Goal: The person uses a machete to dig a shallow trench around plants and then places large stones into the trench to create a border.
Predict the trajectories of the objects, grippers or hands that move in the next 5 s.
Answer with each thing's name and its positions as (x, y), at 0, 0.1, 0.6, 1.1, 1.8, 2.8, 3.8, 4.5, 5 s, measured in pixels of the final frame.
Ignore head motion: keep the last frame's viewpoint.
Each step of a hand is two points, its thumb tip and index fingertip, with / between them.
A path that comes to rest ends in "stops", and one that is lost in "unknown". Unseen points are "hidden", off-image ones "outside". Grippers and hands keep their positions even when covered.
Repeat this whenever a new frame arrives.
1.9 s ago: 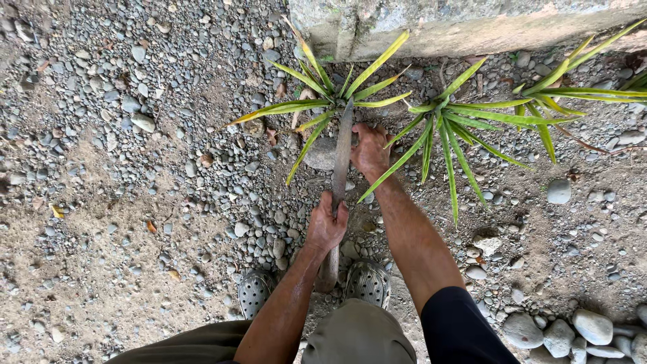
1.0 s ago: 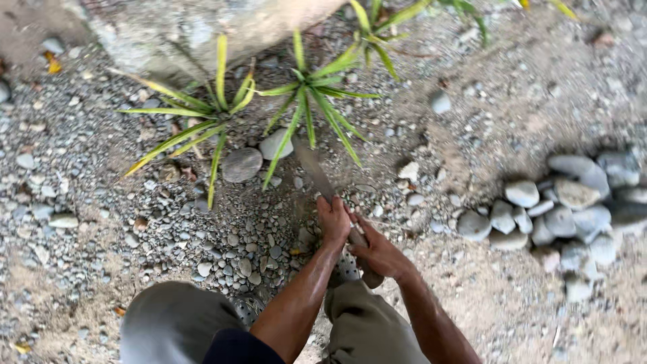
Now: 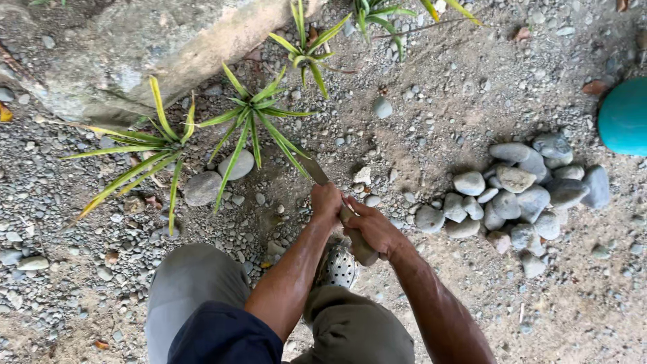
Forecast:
machete with wooden handle: (337, 205) (329, 199) (325, 194) (322, 198) (298, 195) (304, 194) (278, 179) (244, 179) (244, 185)
left hand: (332, 185)/(336, 187) (330, 183)/(333, 185) (324, 172)/(325, 177) (317, 179)/(320, 182) (297, 173)/(304, 182) (298, 175)/(301, 181) (267, 157)/(274, 159) (242, 167)/(252, 171) (244, 178)/(254, 182)
right hand: (347, 224)/(346, 204) (339, 220)/(338, 204) (327, 209)/(337, 186) (332, 226)/(339, 199) (305, 212)/(311, 188) (308, 207)/(313, 184) (286, 200)/(284, 165) (271, 204)/(263, 172) (268, 211)/(265, 183)

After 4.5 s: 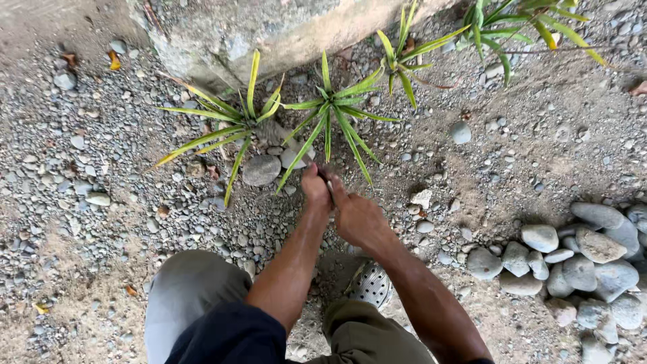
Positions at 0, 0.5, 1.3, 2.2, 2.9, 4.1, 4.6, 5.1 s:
machete with wooden handle: (317, 175) (316, 181) (329, 188) (337, 166) (329, 169) (331, 179) (331, 173) (322, 162)
left hand: (313, 162)/(321, 169) (312, 173)/(320, 180) (320, 170)/(329, 175) (327, 153)/(336, 154) (320, 155)/(330, 161) (325, 159)/(332, 168) (325, 157)/(328, 162) (322, 150)/(322, 157)
right hand: (343, 207)/(342, 174) (341, 213)/(342, 185) (343, 216)/(346, 188) (344, 197)/(347, 170) (337, 198)/(341, 169) (334, 210)/(343, 177) (338, 207)/(343, 180) (331, 203)/(338, 173)

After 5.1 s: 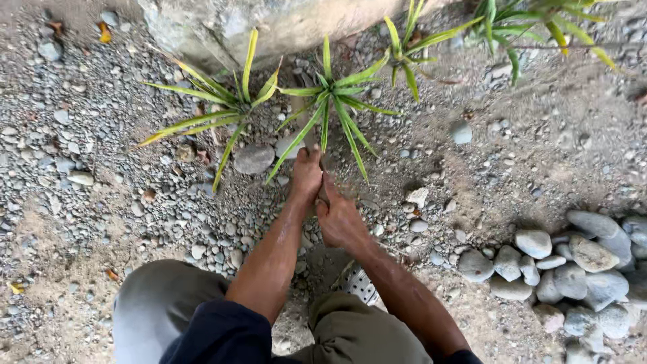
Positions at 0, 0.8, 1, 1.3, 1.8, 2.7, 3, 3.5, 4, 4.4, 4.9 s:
machete with wooden handle: (315, 162) (318, 218) (337, 230) (391, 260) (464, 295) (508, 275) (509, 276) (511, 277) (506, 257) (453, 224) (315, 237)
dark blue-grey stone: outside outside outside outside outside outside (638, 275) outside (636, 271) (560, 221) (352, 181)
left hand: (316, 149)/(316, 157) (320, 190)/(323, 196) (348, 214)/(345, 220) (411, 252)/(402, 256) (482, 296)/(472, 296) (522, 279)/(507, 279) (522, 280)/(506, 279) (523, 283)/(507, 284) (513, 265)/(499, 267) (455, 229)/(447, 226) (320, 244)/(316, 240)
right hand: (323, 204)/(331, 173) (347, 225)/(355, 202) (382, 227)/(388, 206) (432, 260)/(447, 243) (534, 316)/(559, 313) (578, 287)/(607, 284) (585, 270)/(634, 280) (598, 271)/(641, 280) (558, 258)/(607, 268) (505, 222)/(547, 217) (350, 179)/(359, 167)

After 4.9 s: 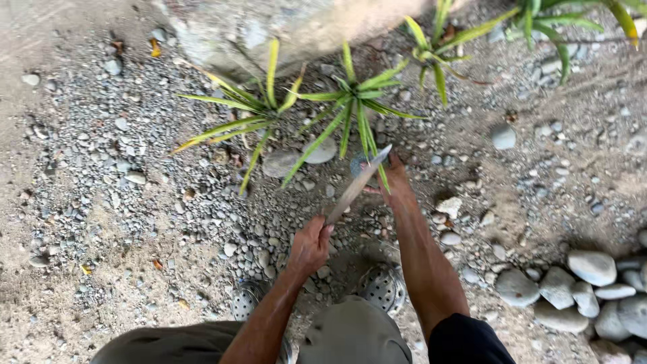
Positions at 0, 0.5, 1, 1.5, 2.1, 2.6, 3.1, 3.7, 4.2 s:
machete with wooden handle: (326, 222) (310, 232) (312, 233) (349, 225) (395, 198) (403, 184) (422, 215) (424, 193) (423, 169)
dark blue-grey stone: (366, 167) (354, 136) (349, 143) (354, 129) stops
left hand: (330, 230)/(326, 225) (312, 233)/(310, 227) (315, 233)/(312, 228) (360, 216)/(355, 217) (402, 175)/(399, 183) (407, 177)/(407, 174) (428, 188)/(429, 190) (421, 175)/(424, 182) (421, 156)/(422, 162)
right hand: (367, 164)/(379, 152) (357, 134)/(360, 120) (344, 134)/(351, 131) (397, 226)/(390, 222) (400, 213)/(407, 205) (401, 215)/(409, 203) (424, 249)/(432, 225) (434, 216)/(437, 198) (442, 226)/(448, 181)

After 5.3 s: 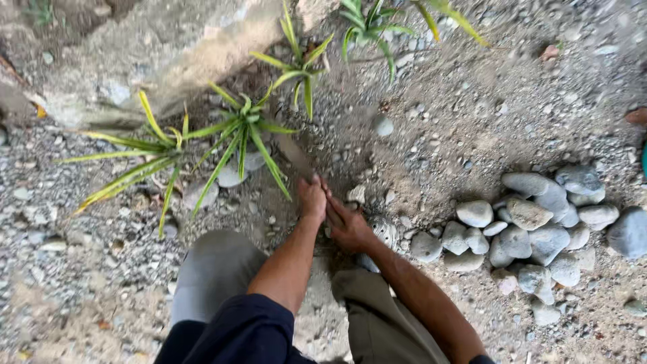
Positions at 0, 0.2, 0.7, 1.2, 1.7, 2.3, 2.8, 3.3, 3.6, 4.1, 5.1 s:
machete with wooden handle: (318, 189) (322, 188) (322, 199) (334, 207) (334, 195) (325, 198) (343, 195) (341, 191) (322, 206) (332, 197) (326, 191)
left hand: (316, 174)/(317, 177) (319, 170)/(320, 176) (322, 180)/(322, 183) (327, 190)/(323, 190) (333, 186)/(329, 188) (323, 176)/(324, 181) (343, 179)/(339, 174) (339, 165)/(327, 163) (321, 187)/(317, 187) (330, 174)/(331, 179) (321, 177)/(323, 180)
right hand: (334, 228)/(332, 192) (337, 228)/(336, 188) (333, 234)/(334, 199) (345, 242)/(342, 203) (348, 243)/(347, 206) (338, 229)/(336, 195) (353, 223)/(353, 188) (350, 225)/(354, 192) (334, 230)/(330, 200) (346, 234)/(344, 194) (342, 226)/(340, 189)

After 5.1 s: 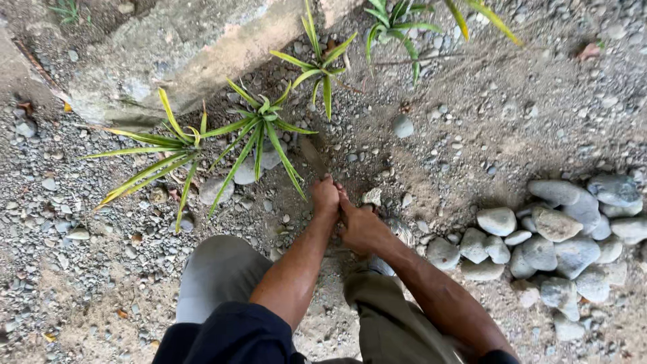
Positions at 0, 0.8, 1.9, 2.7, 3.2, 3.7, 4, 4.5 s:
machete with wooden handle: (332, 192) (331, 205) (460, 240) (453, 233) (446, 225) (433, 218) (396, 214) (313, 238)
pale grey-green rounded stone: (496, 220) (496, 220) (496, 220) (492, 226) (482, 221) (475, 211) (460, 206) (348, 200)
left hand: (327, 177)/(329, 180) (334, 184)/(335, 188) (470, 245)/(455, 232) (463, 236)/(451, 234) (456, 227)/(444, 226) (441, 221)/(431, 219) (400, 224)/(391, 219) (318, 244)/(311, 240)
right hand: (347, 232)/(346, 192) (346, 236)/(353, 200) (492, 253)/(520, 245) (490, 236)/(501, 214) (481, 234)/(486, 209) (462, 226)/(480, 198) (447, 223)/(468, 189) (344, 221)/(340, 186)

